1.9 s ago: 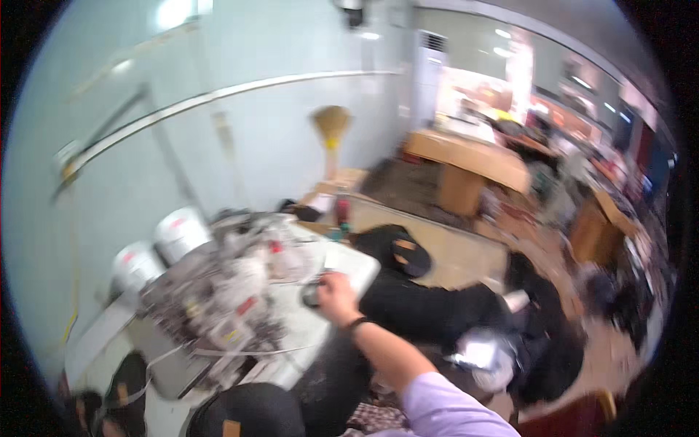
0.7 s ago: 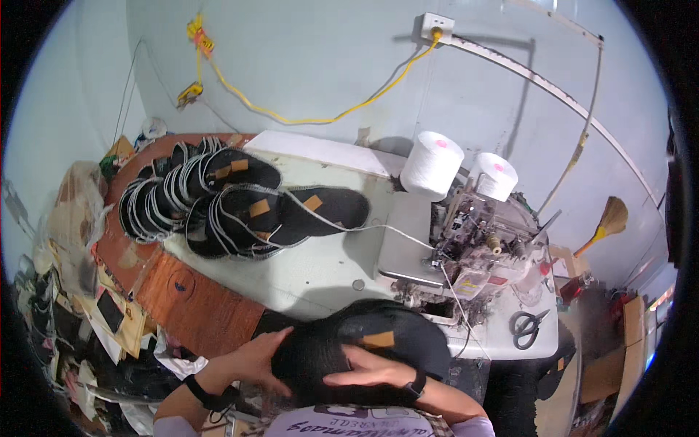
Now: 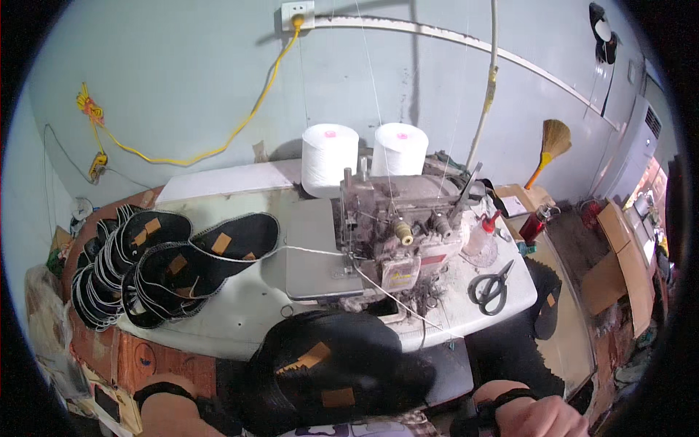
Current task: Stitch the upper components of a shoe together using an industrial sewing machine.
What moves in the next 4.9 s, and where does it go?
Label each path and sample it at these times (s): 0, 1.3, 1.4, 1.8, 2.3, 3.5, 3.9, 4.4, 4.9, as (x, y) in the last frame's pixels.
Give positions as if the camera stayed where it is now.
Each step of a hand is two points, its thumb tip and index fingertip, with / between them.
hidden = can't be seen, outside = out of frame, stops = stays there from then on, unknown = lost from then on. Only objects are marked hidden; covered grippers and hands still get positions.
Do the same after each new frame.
stack of black shoe uppers: (325, 369) (325, 369) (325, 369) (325, 369) (306, 375) (316, 378) stops
black shoe upper: (235, 240) (235, 240) (235, 240) (235, 240) (240, 238) (222, 265) stops
black shoe upper: hidden hidden hidden hidden (328, 366) (320, 302) (320, 273) (288, 278) (336, 263)

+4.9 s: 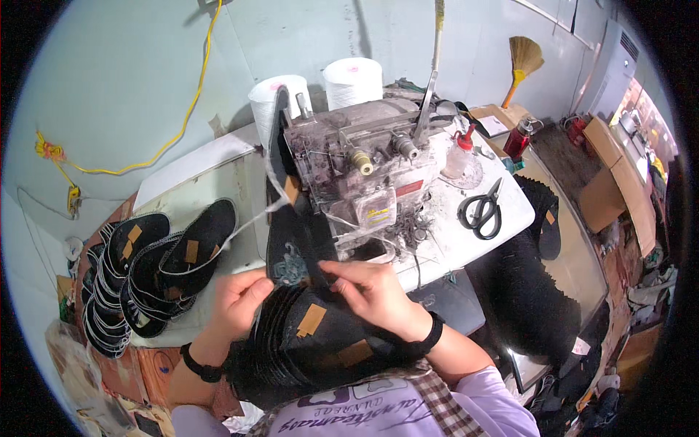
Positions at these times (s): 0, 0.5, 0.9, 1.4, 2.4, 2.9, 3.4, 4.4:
black shoe upper: (293, 213) (317, 227) (270, 204) (261, 243) (196, 232) stops
black shoe upper: hidden hidden hidden (325, 327) (294, 240) (282, 219) (263, 252) (298, 237)
left hand: (269, 280)/(282, 277) (235, 215)/(272, 224) (226, 184)/(238, 181) (293, 283)/(292, 275) (224, 204)/(252, 201) (223, 182)/(247, 189) (223, 282)/(235, 267) (238, 211)/(266, 213)
right hand: (341, 282)/(327, 271) (342, 276)/(330, 251) (339, 260)/(325, 238) (340, 270)/(335, 257) (339, 243)/(329, 233) (341, 245)/(330, 232) (324, 264)/(308, 246) (345, 270)/(330, 249)

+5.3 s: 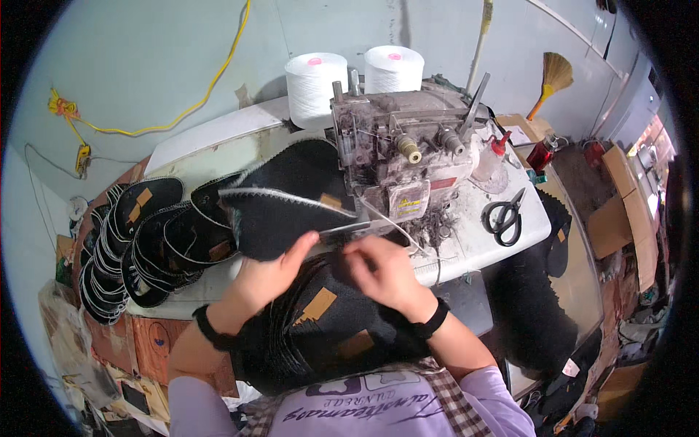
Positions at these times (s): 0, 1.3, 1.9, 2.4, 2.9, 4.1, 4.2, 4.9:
black shoe upper: (289, 202) hidden (195, 236) stops
black shoe upper: (341, 315) (276, 201) (333, 182) (350, 198) (288, 156) (226, 193) stops
black shoe upper: hidden hidden hidden hidden (352, 313) (334, 237) (329, 224) (289, 235)
left hand: (313, 234)/(308, 227) (205, 193)/(219, 190) (309, 255)/(315, 242) (265, 184)/(293, 194) (247, 183)/(249, 170) (265, 207)/(289, 200) (261, 190)/(291, 190) (252, 284)/(262, 263)
right hand: (359, 252)/(357, 243) (344, 239)/(331, 223) (365, 271)/(353, 256) (365, 259)/(356, 236) (358, 236)/(351, 215) (378, 226)/(372, 212) (375, 224)/(368, 210) (347, 254)/(334, 234)

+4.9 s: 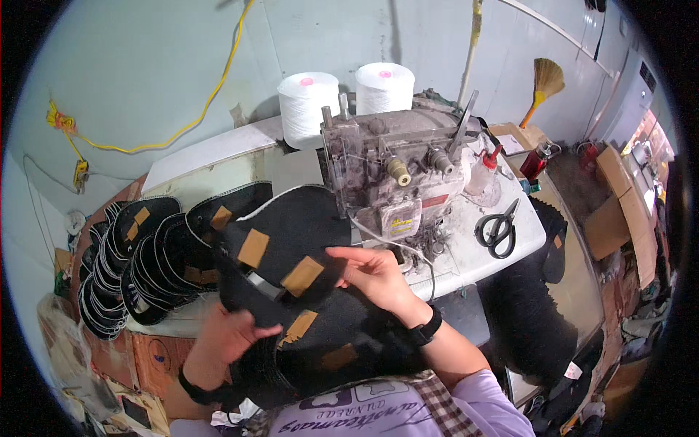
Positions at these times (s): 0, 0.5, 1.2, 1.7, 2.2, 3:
black shoe upper: (284, 257) (325, 218) (307, 220) (275, 243) (288, 236) (241, 193)
left hand: (249, 305)/(258, 284) (308, 285)/(312, 267) (259, 186)/(282, 193) (276, 289)/(278, 279) (318, 279)/(317, 266) (252, 221)/(246, 236)
right hand: (342, 273)/(328, 254) (358, 284)/(351, 277) (367, 272)/(353, 252) (360, 259)/(347, 239) (368, 262)/(357, 237) (332, 298)/(325, 279)

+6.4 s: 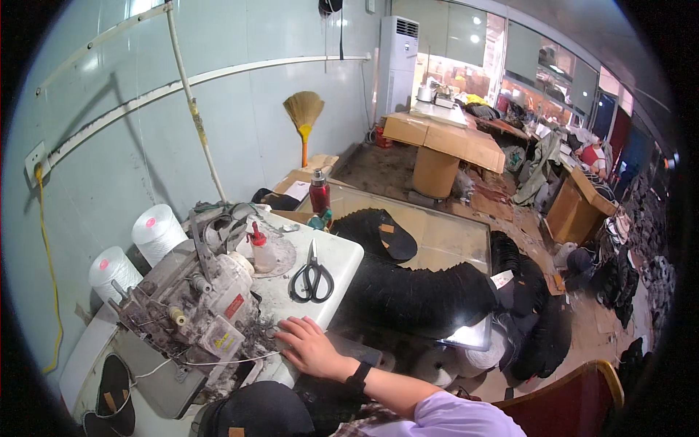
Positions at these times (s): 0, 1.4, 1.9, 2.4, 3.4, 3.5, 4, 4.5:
black shoe upper: (260, 413) (260, 413) (251, 432) (271, 414) (136, 381) (145, 396) (160, 374) (203, 357)
right hand: (290, 349)/(282, 331) (286, 347)/(273, 329) (257, 425)/(231, 406) (256, 359)/(252, 356) (205, 394)/(193, 390) (207, 394)/(194, 389) (237, 393)/(214, 391) (234, 400)/(217, 394)

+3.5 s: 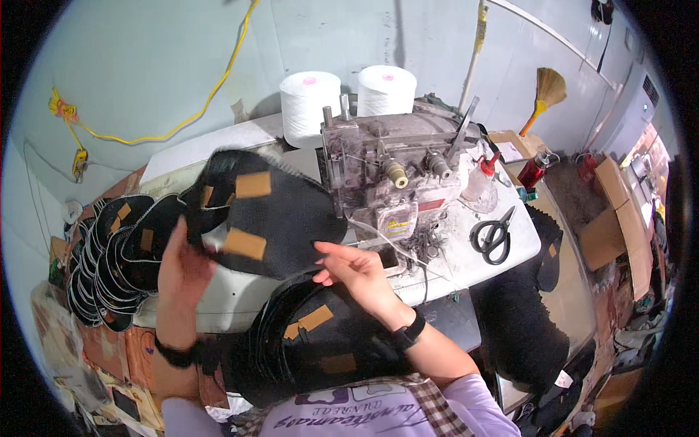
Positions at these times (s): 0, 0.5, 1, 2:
black shoe upper: (268, 216) (311, 209) (367, 225) (284, 238)
left hand: (184, 221)/(201, 216) (286, 296)/(297, 289) (259, 221)/(295, 232) (304, 286)/(304, 275)
right hand: (333, 257)/(322, 242) (365, 278)/(348, 261) (351, 280)/(344, 264) (359, 263)/(356, 256)

